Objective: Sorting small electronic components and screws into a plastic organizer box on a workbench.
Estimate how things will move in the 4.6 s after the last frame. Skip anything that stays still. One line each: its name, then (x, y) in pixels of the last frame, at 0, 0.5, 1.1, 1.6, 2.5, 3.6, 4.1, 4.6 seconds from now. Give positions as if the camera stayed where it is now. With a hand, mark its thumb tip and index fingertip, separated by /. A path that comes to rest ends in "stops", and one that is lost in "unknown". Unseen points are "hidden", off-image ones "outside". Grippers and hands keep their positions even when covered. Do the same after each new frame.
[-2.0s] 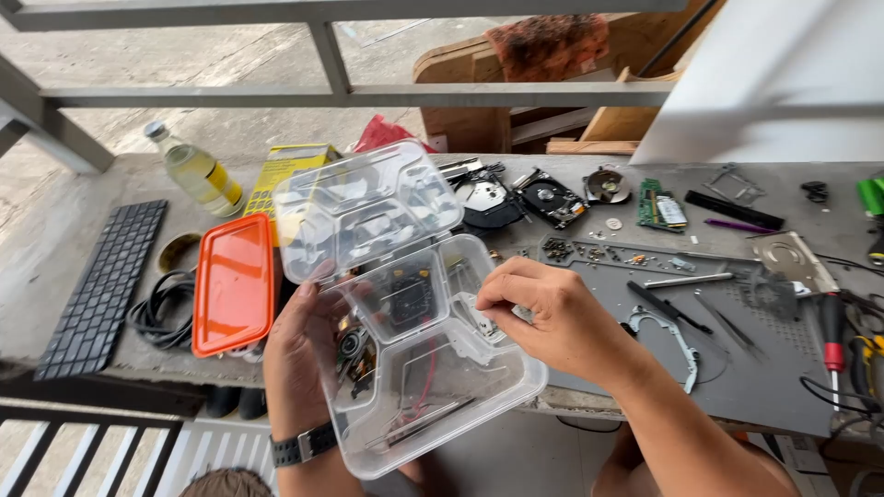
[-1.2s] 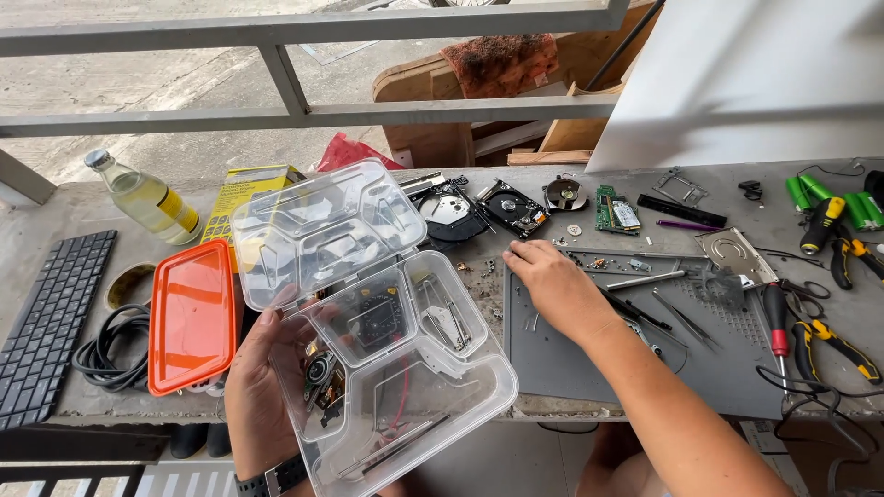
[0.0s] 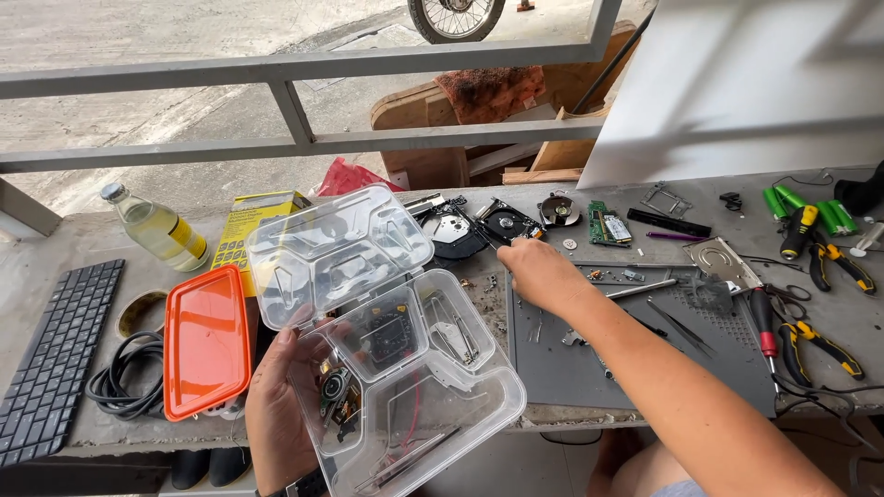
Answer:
right hand: (525, 275)/(515, 271) (531, 272)/(524, 274) (492, 316)/(489, 319) (466, 351)/(458, 360) (548, 291)/(518, 275) (486, 326)/(478, 330) (471, 342)/(453, 330) (533, 278)/(527, 275)

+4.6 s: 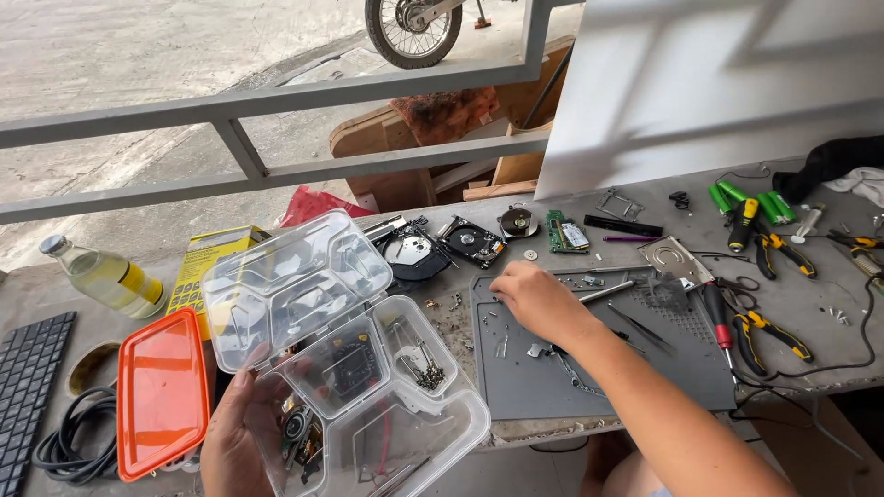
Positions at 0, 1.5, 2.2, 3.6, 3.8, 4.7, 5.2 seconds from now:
clear plastic organizer box with hinged lid: (343, 356) (343, 368) (335, 385) stops
left hand: (245, 370)/(281, 348) (245, 375)/(276, 349) (227, 386)/(264, 364) (227, 385)/(263, 361) (228, 387)/(258, 358) (235, 384)/(260, 358) (237, 387)/(261, 357)
right hand: (499, 294)/(494, 292) (511, 303)/(511, 305) (432, 337)/(422, 336) (467, 339)/(441, 348) (475, 330)/(461, 351) (427, 358)/(414, 363) (416, 347)/(400, 347)

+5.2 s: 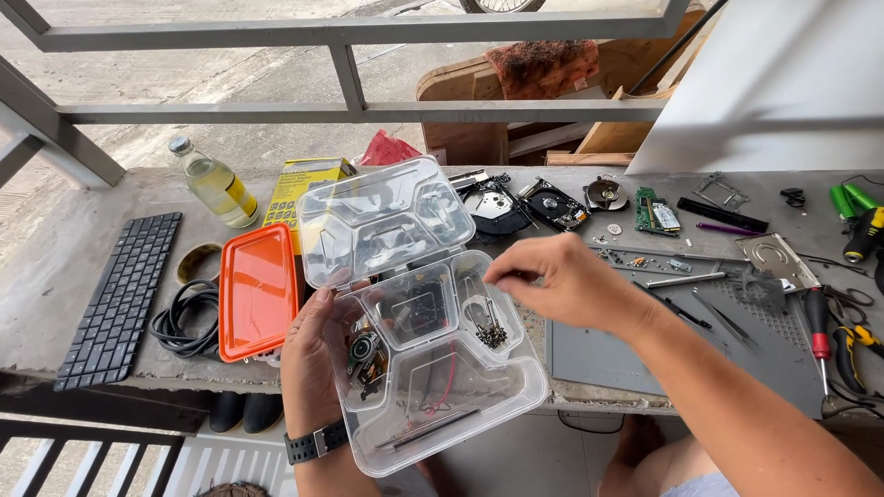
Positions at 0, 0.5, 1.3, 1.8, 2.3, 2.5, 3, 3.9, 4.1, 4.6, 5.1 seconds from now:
right hand: (500, 286)/(484, 283) (541, 293)/(525, 300) (507, 285)/(494, 287) (531, 291)/(543, 293) (514, 283)/(529, 285) (531, 282)/(529, 288) (536, 268)/(527, 272) (533, 273)/(547, 280) (535, 271)/(536, 275) (502, 304)/(498, 304) (540, 297)/(545, 296)

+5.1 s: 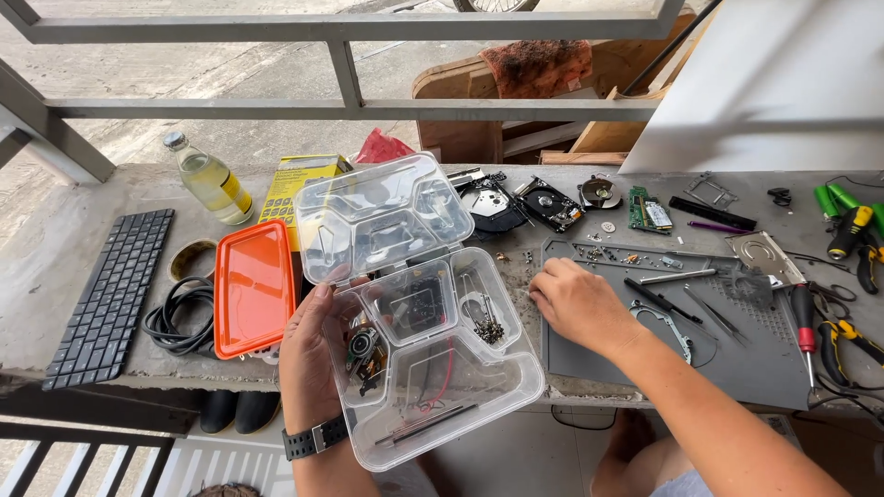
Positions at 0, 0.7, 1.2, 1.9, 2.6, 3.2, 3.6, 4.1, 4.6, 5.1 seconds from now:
right hand: (536, 294)/(541, 293) (559, 279)/(557, 292) (540, 263)/(536, 253) (560, 247)/(553, 249) (533, 248)/(530, 254) (508, 287)/(500, 295) (524, 252)/(517, 252) (502, 252)/(505, 253) (529, 261)/(529, 260) (570, 279)/(564, 273)

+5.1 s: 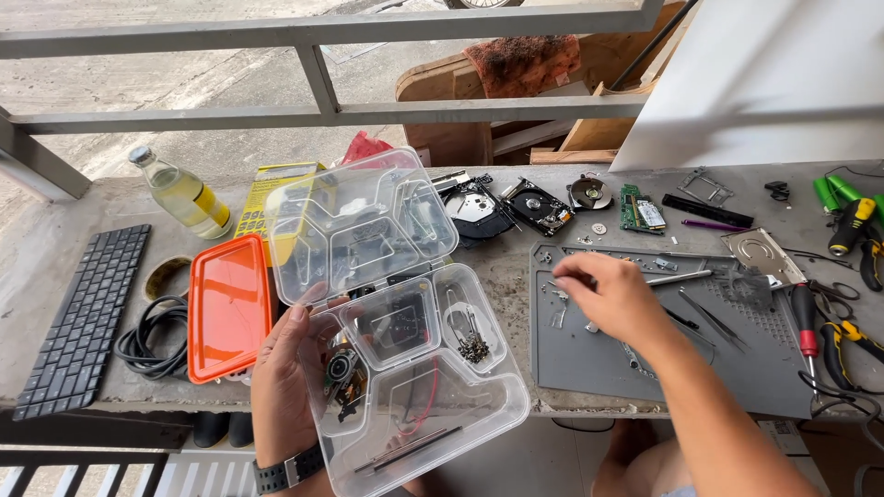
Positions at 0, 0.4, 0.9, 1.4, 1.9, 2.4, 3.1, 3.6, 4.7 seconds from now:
clear plastic organizer box with hinged lid: (392, 318) (387, 316) (387, 315) (388, 315) (389, 315) (403, 314) (439, 294) (437, 291) (432, 296)
left hand: (301, 309)/(323, 284) (298, 310)/(321, 284) (297, 311)/(320, 286) (302, 313)/(322, 288) (301, 313)/(324, 288) (312, 307)/(339, 285) (360, 293)/(375, 273) (357, 296)/(370, 276) (353, 299)/(368, 280)
right hand: (560, 285)/(554, 279) (557, 297)/(541, 289) (556, 299)/(548, 293) (563, 287)/(561, 283) (547, 284)/(554, 291) (554, 275)/(553, 278) (537, 298)/(531, 302) (558, 272)/(555, 273) (512, 273)/(522, 276)

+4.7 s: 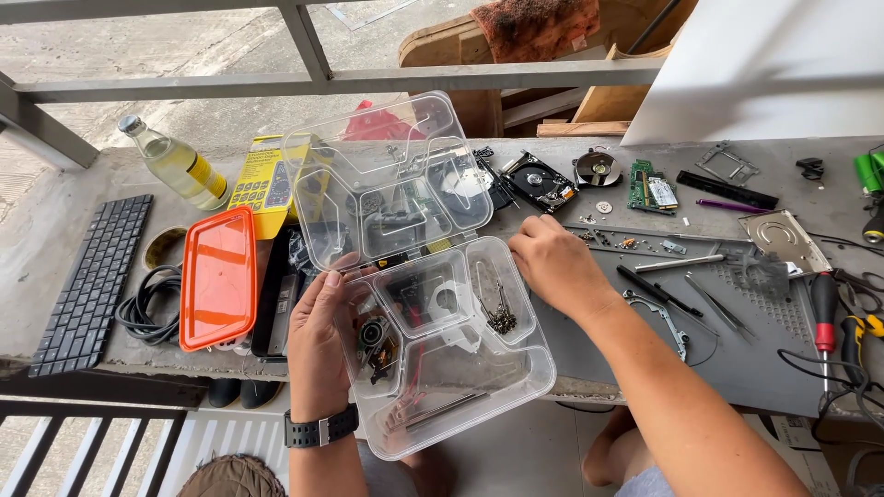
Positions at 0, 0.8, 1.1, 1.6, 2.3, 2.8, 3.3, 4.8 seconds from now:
right hand: (509, 252)/(520, 256) (519, 290)/(520, 295) (530, 285)/(517, 280) (622, 226)/(598, 226) (613, 238)/(614, 240) (559, 279)/(549, 276) (543, 283)/(534, 280) (524, 312)/(515, 310)

